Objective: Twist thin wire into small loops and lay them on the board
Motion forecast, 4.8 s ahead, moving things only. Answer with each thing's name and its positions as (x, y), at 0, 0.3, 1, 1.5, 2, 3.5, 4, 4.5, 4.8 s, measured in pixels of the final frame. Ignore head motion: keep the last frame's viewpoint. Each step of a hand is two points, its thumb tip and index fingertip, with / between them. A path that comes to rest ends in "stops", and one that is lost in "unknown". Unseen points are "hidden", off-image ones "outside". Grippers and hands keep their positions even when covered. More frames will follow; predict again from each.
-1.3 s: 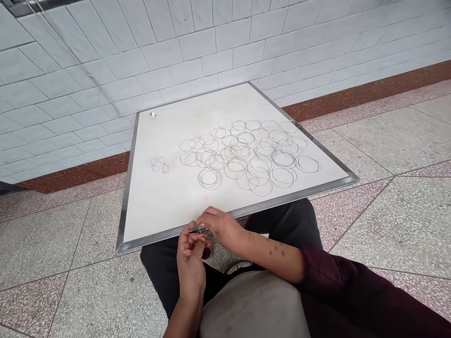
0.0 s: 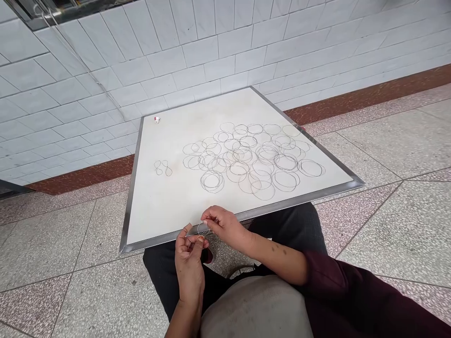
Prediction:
left hand: (201, 236)/(189, 226) (196, 234)/(186, 226) (200, 235)/(193, 227) (199, 237)/(192, 226) (197, 239)/(189, 222) (190, 235)/(180, 224) stops
right hand: (206, 221)/(203, 221) (199, 230)/(201, 227) (200, 229)/(202, 228) (201, 237)/(192, 232) (201, 236)/(196, 228) (197, 243)/(198, 233) stops

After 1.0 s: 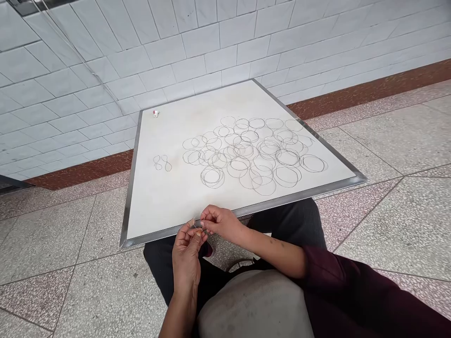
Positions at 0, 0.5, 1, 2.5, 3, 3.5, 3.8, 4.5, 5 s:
thin wire figure-eight loop: (198, 228) (197, 231) (197, 229) (194, 230) (194, 230) (193, 230) (193, 230) (156, 204) (145, 175)
left hand: (200, 231)/(193, 223) (199, 233)/(192, 221) (196, 234)/(189, 218) (190, 230)/(180, 219) (191, 232)/(181, 220) (191, 231)/(181, 219) (191, 231)/(180, 220) (160, 197)/(153, 192) (145, 171)/(143, 170)
right hand: (200, 224)/(202, 223) (201, 232)/(192, 227) (201, 232)/(196, 224) (197, 238)/(198, 228) (198, 238)/(199, 228) (197, 238)/(196, 229) (196, 236)/(196, 227) (203, 221)/(196, 216) (205, 215)/(199, 220)

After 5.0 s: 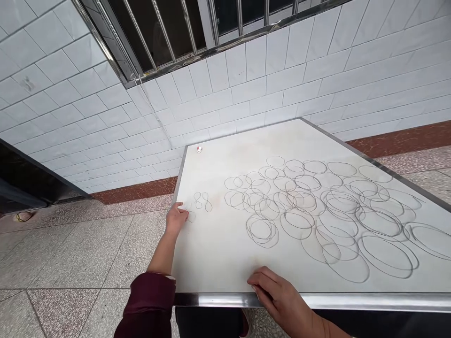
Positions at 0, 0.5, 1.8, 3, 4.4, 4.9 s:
thin wire ring: hidden hidden hidden hidden (292, 231) (306, 234)
right hand: (258, 287)/(249, 291) (259, 288)/(249, 290) (257, 290)/(248, 292) (263, 298)/(253, 299) (295, 229)/(295, 228) (315, 228)/(308, 227)

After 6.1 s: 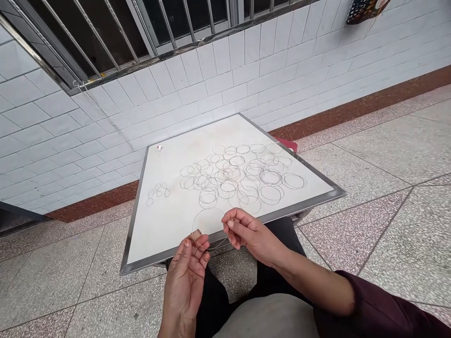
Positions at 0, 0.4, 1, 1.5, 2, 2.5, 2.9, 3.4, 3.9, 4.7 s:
thin wire ring: (207, 227) (208, 227) (207, 222) (205, 227) (207, 226) (207, 222) (208, 223) (210, 234) (211, 240) (216, 243)
left hand: (191, 238)/(195, 234) (199, 242)/(200, 237) (197, 238)/(197, 236) (187, 235)/(193, 235) (195, 239)/(195, 239) (199, 239)/(199, 238) (200, 238)/(203, 238) (207, 240)/(212, 242) (209, 242)/(213, 243) (216, 243)/(219, 243)
right hand: (227, 221)/(224, 223) (225, 223)/(222, 225) (223, 221)/(221, 223) (220, 227)/(219, 228) (221, 224)/(219, 226) (220, 222)/(220, 225) (218, 224)/(219, 224) (213, 229)/(207, 231) (214, 239)/(209, 239) (217, 244)/(217, 246)

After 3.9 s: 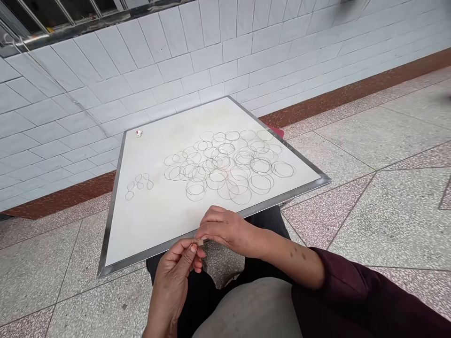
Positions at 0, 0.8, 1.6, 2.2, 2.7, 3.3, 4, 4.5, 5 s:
thin wire ring: (199, 240) (205, 243) (205, 249) (208, 241) (201, 234) (196, 235) (199, 247) (202, 251) (203, 251)
left hand: (197, 244)/(201, 243) (205, 244)/(207, 242) (204, 249)/(202, 228) (201, 248)/(193, 221) (193, 242)/(183, 220) (195, 241)/(182, 221) (199, 242)/(183, 222) (205, 242)/(189, 222) (205, 248)/(190, 223)
right hand: (202, 240)/(197, 240) (206, 244)/(206, 246) (207, 251)/(205, 253) (206, 231)/(200, 227) (214, 226)/(205, 216) (205, 230)/(204, 235) (200, 246)/(191, 240) (201, 245)/(199, 245) (204, 245)/(204, 244)

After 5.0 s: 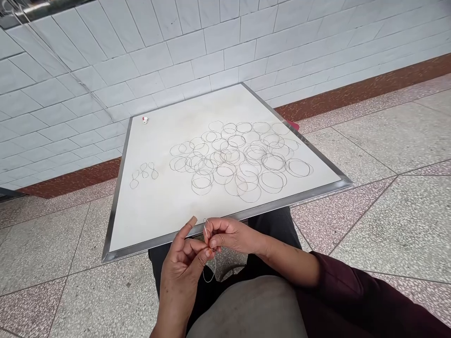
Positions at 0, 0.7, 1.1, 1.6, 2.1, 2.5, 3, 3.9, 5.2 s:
thin wire ring: (208, 251) (209, 245) (209, 247) (203, 241) (202, 235) (201, 235) (204, 238) (206, 240) (200, 240)
left hand: (210, 248)/(194, 219) (205, 243)/(200, 223) (209, 245)/(196, 222) (205, 241)/(182, 219) (202, 239)/(198, 222) (199, 236)/(190, 220) (209, 244)/(188, 218) (208, 243)/(186, 220) (198, 243)/(198, 230)
right hand: (208, 245)/(208, 243) (211, 242)/(211, 240) (210, 247)/(211, 244) (204, 239)/(208, 240) (206, 234)/(209, 236) (204, 235)/(207, 237) (203, 236)/(208, 238) (200, 234)/(206, 233) (201, 237)/(204, 240)

